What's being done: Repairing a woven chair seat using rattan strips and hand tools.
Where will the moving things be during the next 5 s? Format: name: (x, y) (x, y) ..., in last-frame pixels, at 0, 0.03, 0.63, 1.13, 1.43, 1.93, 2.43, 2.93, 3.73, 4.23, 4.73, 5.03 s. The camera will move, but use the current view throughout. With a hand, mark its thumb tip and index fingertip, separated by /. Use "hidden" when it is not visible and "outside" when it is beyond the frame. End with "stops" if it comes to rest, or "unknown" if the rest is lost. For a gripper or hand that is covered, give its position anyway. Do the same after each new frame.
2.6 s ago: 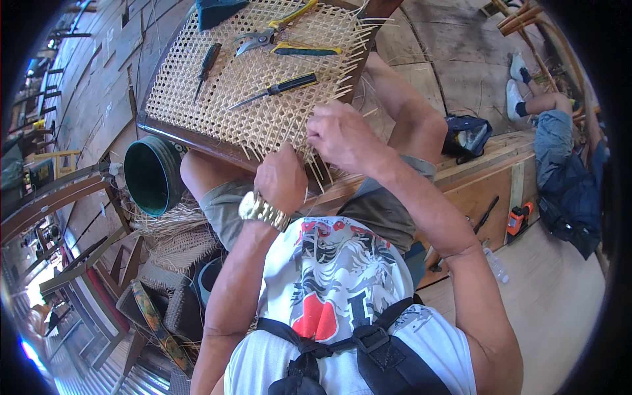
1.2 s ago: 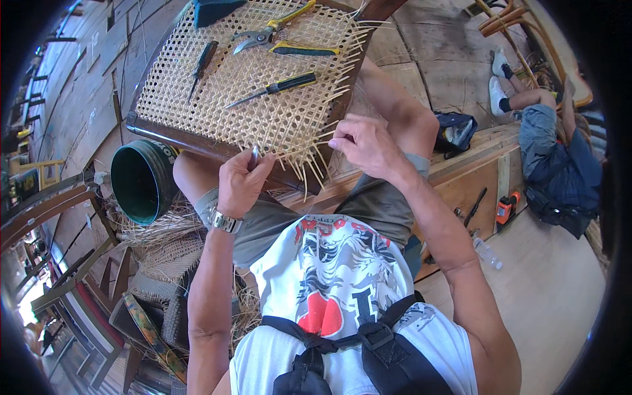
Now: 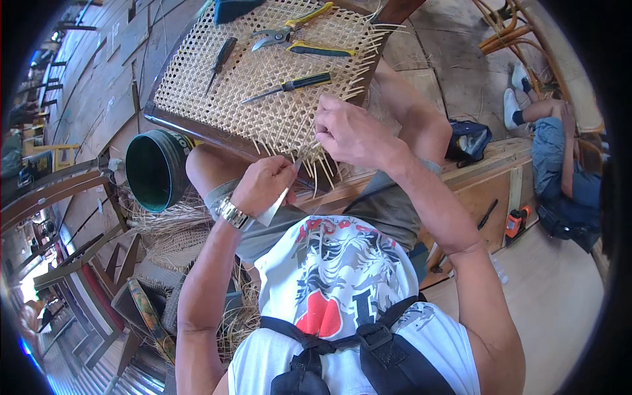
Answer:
small steel knife blade: (280, 197) (280, 195) (249, 192) (222, 189) (237, 175) (282, 161) (276, 158) (284, 171) (264, 144) (228, 154) (238, 166) (239, 172)
thin rattan strip: (308, 150) (308, 150) (299, 154) (271, 163) (268, 156) (293, 145) (320, 144) (308, 150) (290, 154) (289, 157) (305, 166) (305, 169)
left hand: (295, 167)/(292, 178) (296, 166)/(293, 178) (299, 160)/(288, 171) (238, 176)/(226, 188) (256, 165)/(243, 178) (296, 165)/(284, 163) (293, 160)/(278, 166) (300, 176)/(298, 182) (275, 158)/(264, 170) (244, 163)/(236, 174) (252, 168)/(246, 180) (255, 171)/(249, 181)
right hand: (322, 133)/(325, 131) (322, 131)/(326, 130) (312, 143)/(314, 140) (320, 153)/(315, 145) (283, 147)/(277, 147) (295, 132)/(300, 126) (290, 212)/(285, 205) (312, 161)/(311, 148) (306, 166)/(308, 159) (341, 145)/(361, 148) (359, 143)/(374, 152) (352, 160)/(373, 161)

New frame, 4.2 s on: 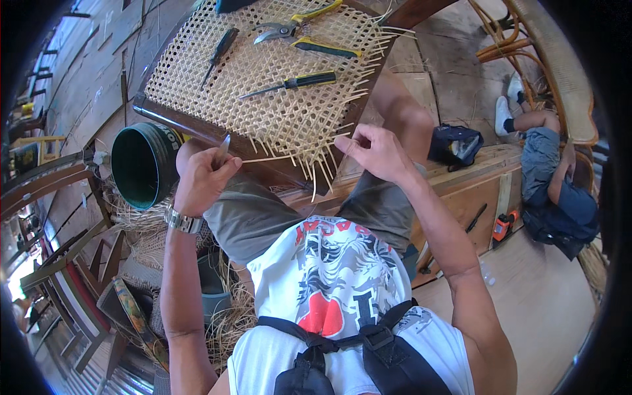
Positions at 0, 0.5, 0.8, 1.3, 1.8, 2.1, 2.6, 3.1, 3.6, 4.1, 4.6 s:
small steel knife blade: (222, 151) (232, 163) (233, 170) (235, 179) (278, 182) (284, 180) (283, 177) (280, 172) (286, 177) (290, 174) (289, 169)
thin rattan strip: (286, 156) (303, 166) (303, 170) (310, 172) (353, 154) (351, 152) (352, 153) (351, 153) (353, 154) (360, 148) (361, 148)
left hand: (239, 161)/(230, 172) (247, 167)/(240, 178) (250, 170)/(243, 180) (253, 183)/(243, 188) (291, 184)/(280, 191) (293, 183)/(283, 189) (295, 179)/(283, 187) (295, 175)/(283, 184) (300, 177)/(284, 190) (306, 171)/(292, 174) (304, 166)/(293, 174)
right hand: (340, 146)/(359, 150) (359, 146)/(373, 155) (354, 163)/(374, 164) (356, 148)/(371, 163) (419, 120)/(413, 141) (393, 151)/(392, 152) (375, 156)/(381, 149) (363, 151)/(376, 166) (367, 148)/(387, 160) (392, 139)/(401, 154) (388, 141)/(403, 151)

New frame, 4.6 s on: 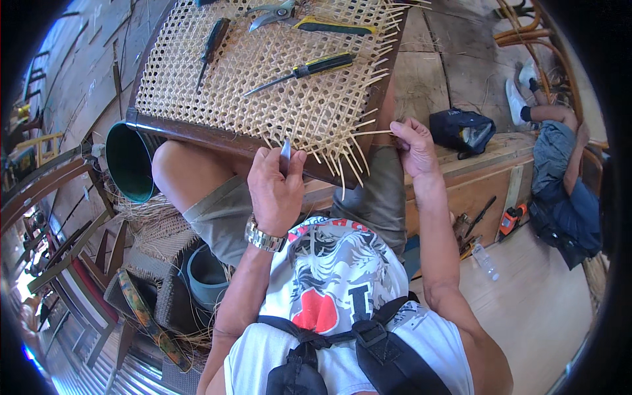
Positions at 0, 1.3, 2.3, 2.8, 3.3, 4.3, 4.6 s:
small steel knife blade: (285, 157) (295, 158) (277, 157) (291, 150) (298, 155) (279, 154) (277, 148)
thin rattan strip: (363, 133) (386, 130) (381, 129) (404, 127) (356, 134) (364, 130) (387, 124)
left hand: (301, 154)/(290, 162) (306, 154)/(302, 151) (291, 153)/(287, 151) (303, 150)/(298, 147) (307, 157)/(305, 152) (302, 160)/(294, 165) (304, 152)/(295, 155)
right hand: (393, 126)/(410, 138) (320, 156)/(323, 148) (324, 153)/(326, 147) (342, 136)/(352, 124) (368, 130)/(397, 137) (376, 137)/(404, 139) (406, 89)/(411, 72)

